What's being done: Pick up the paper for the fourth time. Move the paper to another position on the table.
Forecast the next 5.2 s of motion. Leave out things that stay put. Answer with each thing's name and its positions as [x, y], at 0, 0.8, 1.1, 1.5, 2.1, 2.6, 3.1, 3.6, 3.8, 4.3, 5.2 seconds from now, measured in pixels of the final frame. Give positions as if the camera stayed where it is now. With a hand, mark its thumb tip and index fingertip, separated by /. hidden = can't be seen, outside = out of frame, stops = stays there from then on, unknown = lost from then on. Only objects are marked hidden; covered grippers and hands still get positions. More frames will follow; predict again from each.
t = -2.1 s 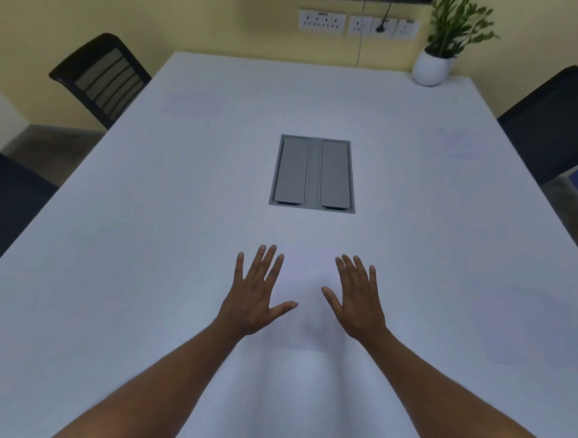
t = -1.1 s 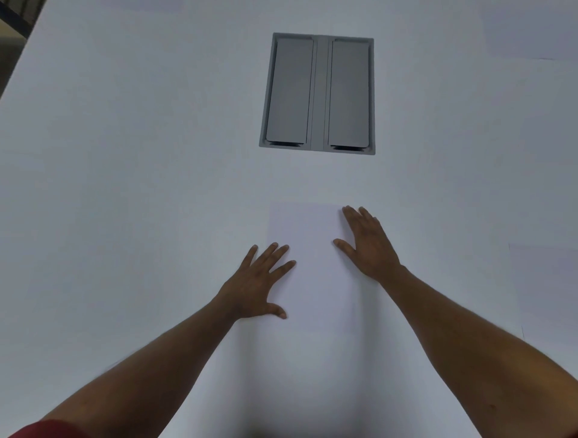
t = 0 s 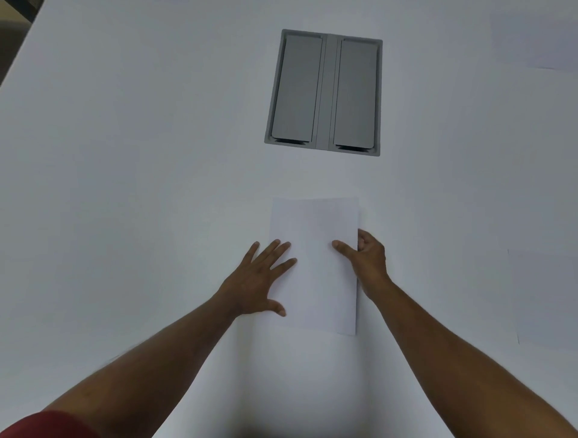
white sheet of paper: [314, 264] [303, 248] [238, 257] [28, 316] outside outside outside outside outside outside outside
left hand: [288, 312]/[291, 255] [260, 295]/[261, 271] [193, 322]/[191, 294] outside outside outside outside outside outside outside outside
right hand: [332, 243]/[345, 231] [345, 232]/[344, 218] [293, 223]/[291, 214] [53, 264]/[65, 258] outside outside outside outside outside outside outside

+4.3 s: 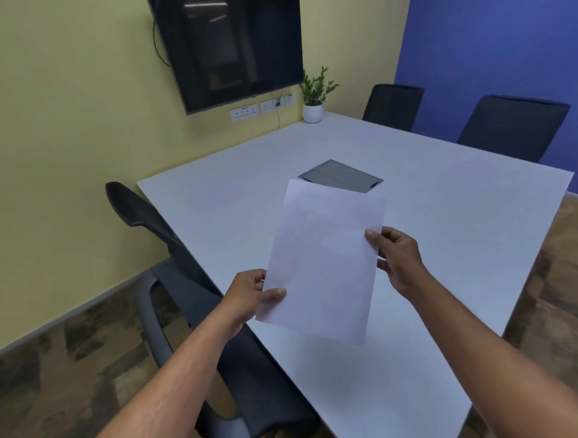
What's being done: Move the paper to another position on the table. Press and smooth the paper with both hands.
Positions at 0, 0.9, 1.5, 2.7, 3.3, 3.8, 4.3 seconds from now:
white sheet of paper: [325, 257] [297, 243] [311, 265] [309, 291] [307, 289] [316, 283] [317, 282]
left hand: [285, 291]/[283, 281] [255, 258]/[261, 252] [267, 276]/[277, 271] [274, 297]/[280, 280] [269, 302]/[290, 290] [280, 294]/[301, 282] [279, 294]/[301, 282]
right hand: [367, 234]/[365, 233] [318, 239]/[331, 237] [319, 290]/[335, 285] [310, 328]/[334, 319] [300, 332]/[320, 319] [313, 326]/[333, 312] [314, 328]/[333, 313]

